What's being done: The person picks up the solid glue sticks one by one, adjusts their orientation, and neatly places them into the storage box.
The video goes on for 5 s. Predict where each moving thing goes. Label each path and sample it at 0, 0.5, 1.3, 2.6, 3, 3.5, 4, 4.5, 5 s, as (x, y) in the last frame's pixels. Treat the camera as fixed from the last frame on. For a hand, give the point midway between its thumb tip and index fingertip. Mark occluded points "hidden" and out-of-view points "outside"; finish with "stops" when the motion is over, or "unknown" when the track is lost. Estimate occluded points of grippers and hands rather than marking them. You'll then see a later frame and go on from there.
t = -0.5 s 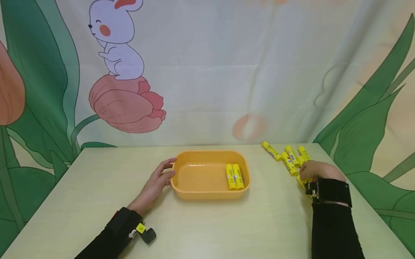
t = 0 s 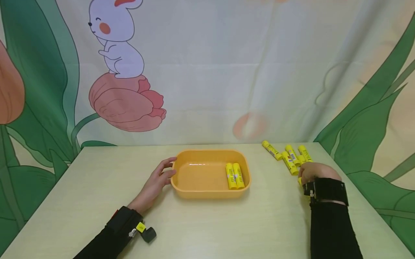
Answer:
yellow glue stick: hidden hidden (278, 158) (257, 156) (251, 157) (245, 159) (239, 161) (237, 163) (236, 166)

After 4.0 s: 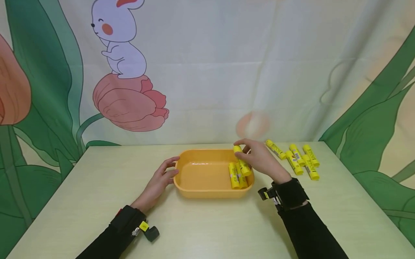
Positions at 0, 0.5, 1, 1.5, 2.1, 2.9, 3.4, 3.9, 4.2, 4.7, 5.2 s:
yellow glue stick: (242, 161) (240, 164) (238, 166) (230, 171) (228, 176) (226, 179) (225, 180) (225, 179) (225, 178) (219, 177) (219, 177)
right hand: (233, 149) (231, 152) (229, 157) (221, 162) (219, 165) (220, 170) (220, 169) (219, 167) (218, 165) (229, 154) (249, 150)

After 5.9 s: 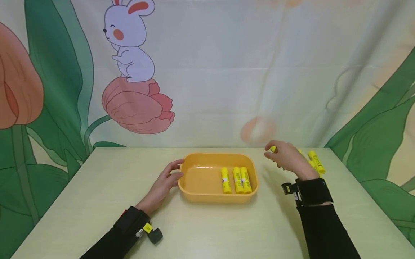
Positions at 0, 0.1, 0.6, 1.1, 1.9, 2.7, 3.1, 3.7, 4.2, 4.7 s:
right hand: (262, 152) (264, 152) (275, 148) (285, 146) (293, 150) (291, 159) (291, 162) (292, 163) (293, 166) (293, 160)

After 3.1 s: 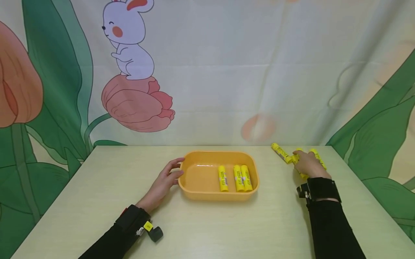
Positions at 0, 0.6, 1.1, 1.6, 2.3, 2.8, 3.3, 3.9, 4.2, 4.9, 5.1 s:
yellow glue stick: (300, 168) (300, 168) (300, 172) (302, 166) (283, 158) (271, 156) (263, 156) (253, 158) (249, 159) (246, 162) (246, 162)
right hand: (292, 160) (293, 162) (294, 164) (294, 158) (274, 149) (262, 148) (254, 148) (245, 150) (242, 151) (238, 154) (237, 154)

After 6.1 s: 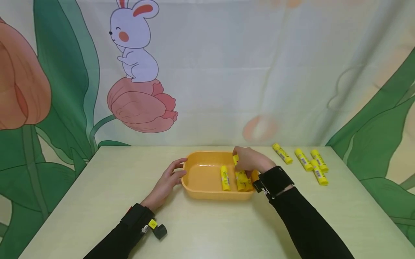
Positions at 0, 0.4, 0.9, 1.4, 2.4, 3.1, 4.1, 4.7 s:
yellow glue stick: (241, 169) (239, 174) (237, 179) (235, 180) (233, 180) stops
right hand: (232, 162) (231, 166) (229, 171) (228, 174) (231, 170) (243, 152) (258, 151) (269, 147)

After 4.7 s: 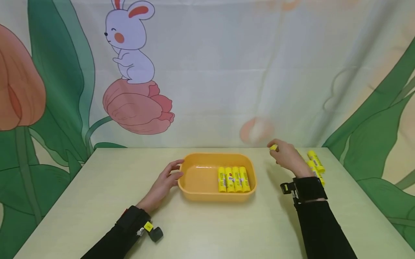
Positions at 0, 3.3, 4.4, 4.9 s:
yellow glue stick: (316, 173) (312, 166) (283, 159) (270, 160)
right hand: (266, 148) (306, 161) (274, 152) (261, 153)

